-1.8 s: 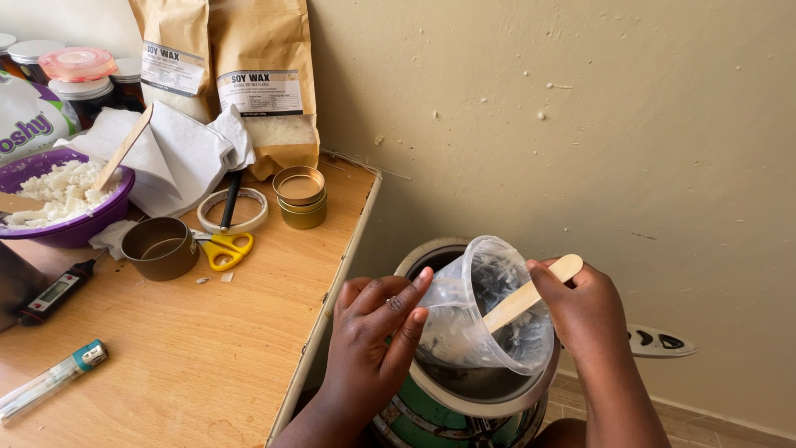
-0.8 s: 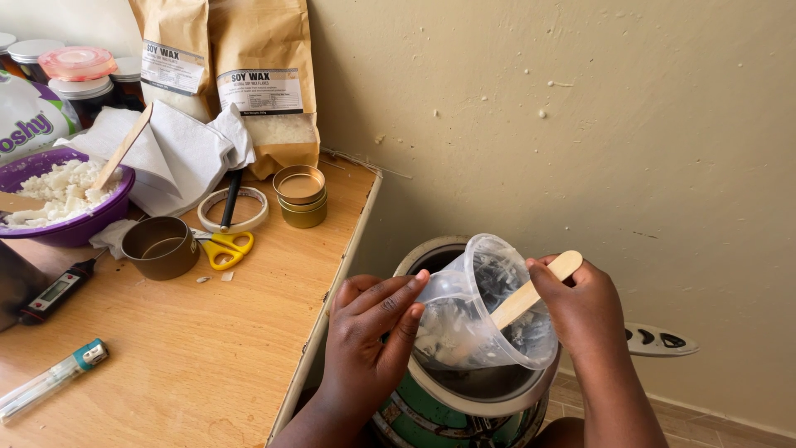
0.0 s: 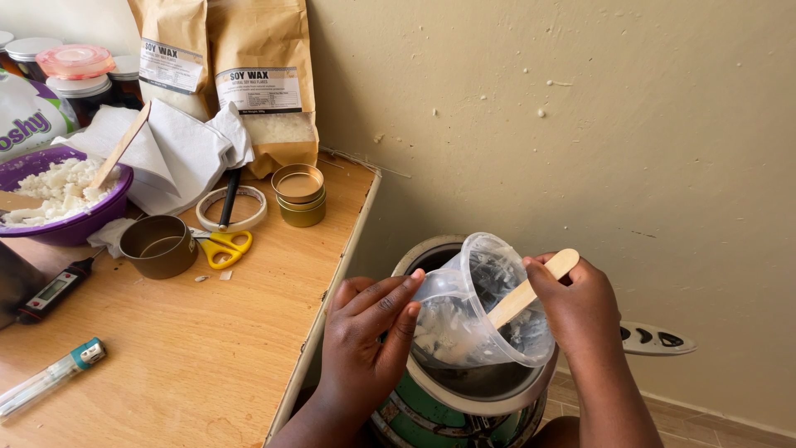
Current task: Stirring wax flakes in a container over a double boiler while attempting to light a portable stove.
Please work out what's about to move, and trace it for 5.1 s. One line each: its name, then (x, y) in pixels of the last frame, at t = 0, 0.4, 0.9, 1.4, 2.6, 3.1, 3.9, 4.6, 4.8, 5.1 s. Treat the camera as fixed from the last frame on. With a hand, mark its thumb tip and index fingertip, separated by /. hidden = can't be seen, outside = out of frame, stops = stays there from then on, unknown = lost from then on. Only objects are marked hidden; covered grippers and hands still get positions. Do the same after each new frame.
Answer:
flat wooden stirring stick: (529, 291) (529, 291) (534, 288) (522, 293) (510, 278) (515, 277) (506, 274) stops
left hand: (416, 305)/(419, 271) (415, 304)/(419, 272) (399, 301)/(403, 269) (392, 307)/(401, 287) (390, 317)/(406, 289) (393, 316)/(406, 288) (394, 317)/(407, 284) (400, 315)/(413, 277) (408, 316)/(413, 276) (407, 314)/(411, 277)
right hand: (530, 263)/(529, 276) (530, 262)/(529, 277) (546, 254)/(538, 258) (562, 251)/(539, 240) (543, 259)/(528, 243) (556, 260)/(541, 244) (523, 260)/(504, 251) (540, 253)/(510, 253) (539, 254)/(509, 256) (532, 256)/(505, 255)

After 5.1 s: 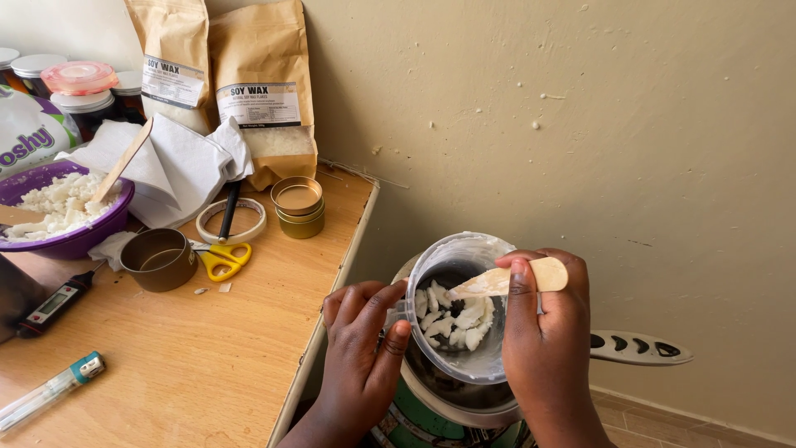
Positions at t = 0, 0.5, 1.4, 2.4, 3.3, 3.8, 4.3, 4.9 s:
flat wooden stirring stick: (506, 281) (504, 281) (510, 280) (512, 280) (511, 307) (519, 288) (499, 285) (508, 284)
right hand: (526, 266)/(500, 265) (522, 268)/(498, 264) (527, 266)/(504, 265) (545, 263)/(511, 265) (520, 285)/(494, 297) (516, 292)/(498, 278) (509, 273)/(488, 269) (522, 270)/(506, 266)

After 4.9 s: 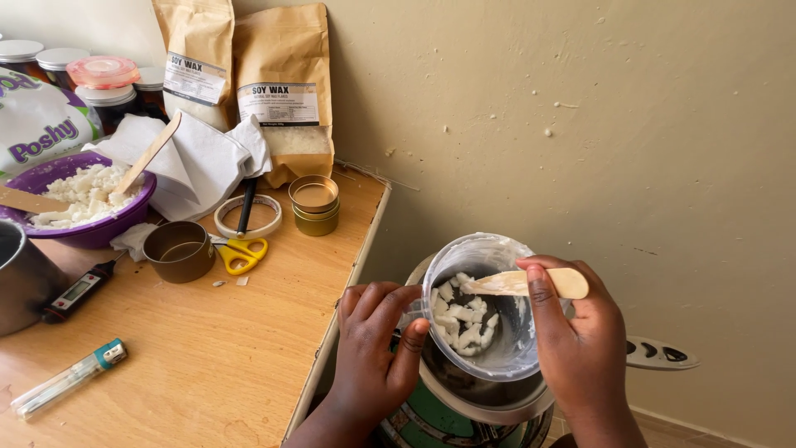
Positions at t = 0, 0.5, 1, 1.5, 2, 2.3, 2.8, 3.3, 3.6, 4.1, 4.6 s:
clear plastic measuring jug with wax flakes: (483, 309) (485, 313) (490, 315) (487, 315) (470, 306) (468, 306) (481, 308) (479, 306) (478, 309) (479, 311) (466, 314)
flat wooden stirring stick: (525, 284) (538, 278) (547, 279) (530, 294) (506, 285) (510, 291) (519, 300) (514, 300) (515, 303) (514, 305) (502, 301)
right hand: (539, 271)/(522, 266) (568, 262)/(551, 261) (589, 261)/(571, 257) (543, 275)/(534, 277) (519, 267)/(511, 267) (523, 269)/(513, 267) (535, 281)/(525, 274) (531, 283)/(520, 280) (530, 281)/(520, 278) (529, 284)/(520, 280) (519, 279)/(511, 275)

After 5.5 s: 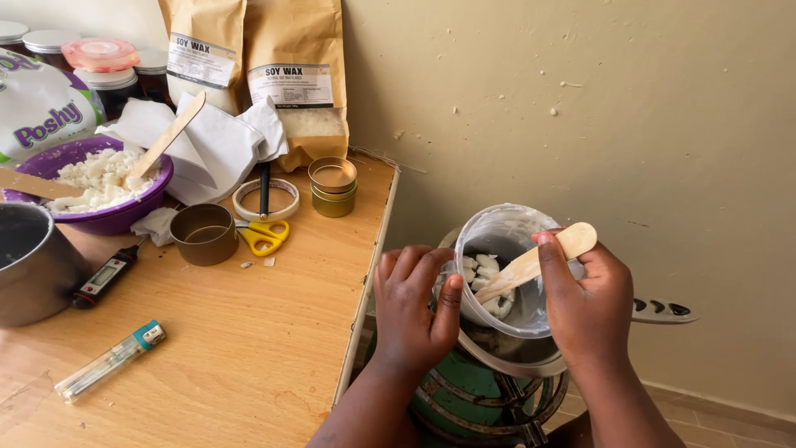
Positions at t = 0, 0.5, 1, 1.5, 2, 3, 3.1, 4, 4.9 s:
clear plastic measuring jug with wax flakes: (511, 273) (512, 269) (508, 269) (512, 263) (522, 261) stops
flat wooden stirring stick: (534, 263) (536, 261) (530, 260) (529, 255) (537, 250) (553, 242) (543, 248) (553, 273) (547, 255)
left hand: (459, 278)/(456, 260) (459, 278)/(458, 259) (456, 276)/(453, 258) (463, 274)/(458, 256) (470, 275)/(463, 256) stops
right hand: (549, 239)/(536, 241) (552, 234)/(538, 237) (539, 230)/(531, 246) (539, 226)/(532, 238) (546, 226)/(541, 230) (574, 242)/(559, 237) (562, 246)/(546, 246) (580, 244)/(560, 249) (578, 246)/(559, 250)

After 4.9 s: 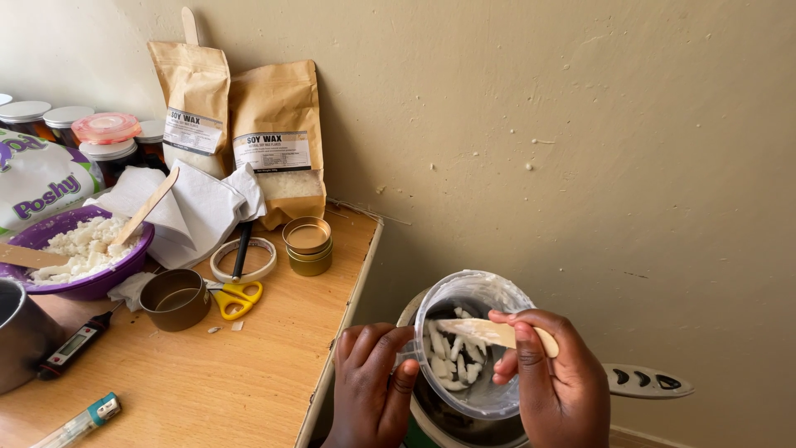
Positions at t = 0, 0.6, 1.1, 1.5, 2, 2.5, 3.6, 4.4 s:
flat wooden stirring stick: (496, 333) (494, 365) (507, 359) (503, 350) (546, 334) (508, 338) (512, 338) (518, 354)
right hand: (526, 326)/(509, 328) (512, 345)/(496, 343) (519, 351)/(507, 347) (516, 356)/(503, 343) (599, 316)/(587, 316) (530, 329)/(515, 325) (525, 342)/(511, 331) (558, 331)/(551, 322)

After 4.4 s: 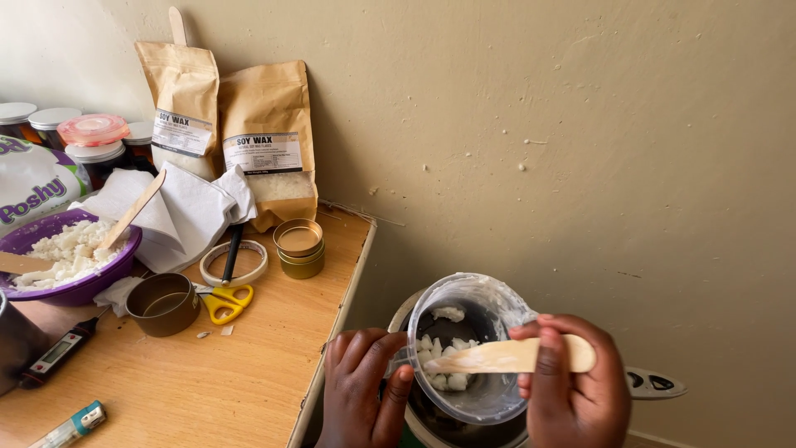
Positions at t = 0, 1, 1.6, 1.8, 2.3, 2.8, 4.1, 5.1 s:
flat wooden stirring stick: (510, 357) (520, 338) (504, 363) (492, 348) (504, 333) (485, 360) (483, 358) (505, 369)
right hand: (550, 334)/(543, 324) (539, 336)/(528, 318) (512, 357)/(497, 330) (511, 361)/(499, 336) (530, 329)/(517, 316) (511, 343)/(493, 325) (506, 344)/(494, 331) (505, 363)/(483, 356)

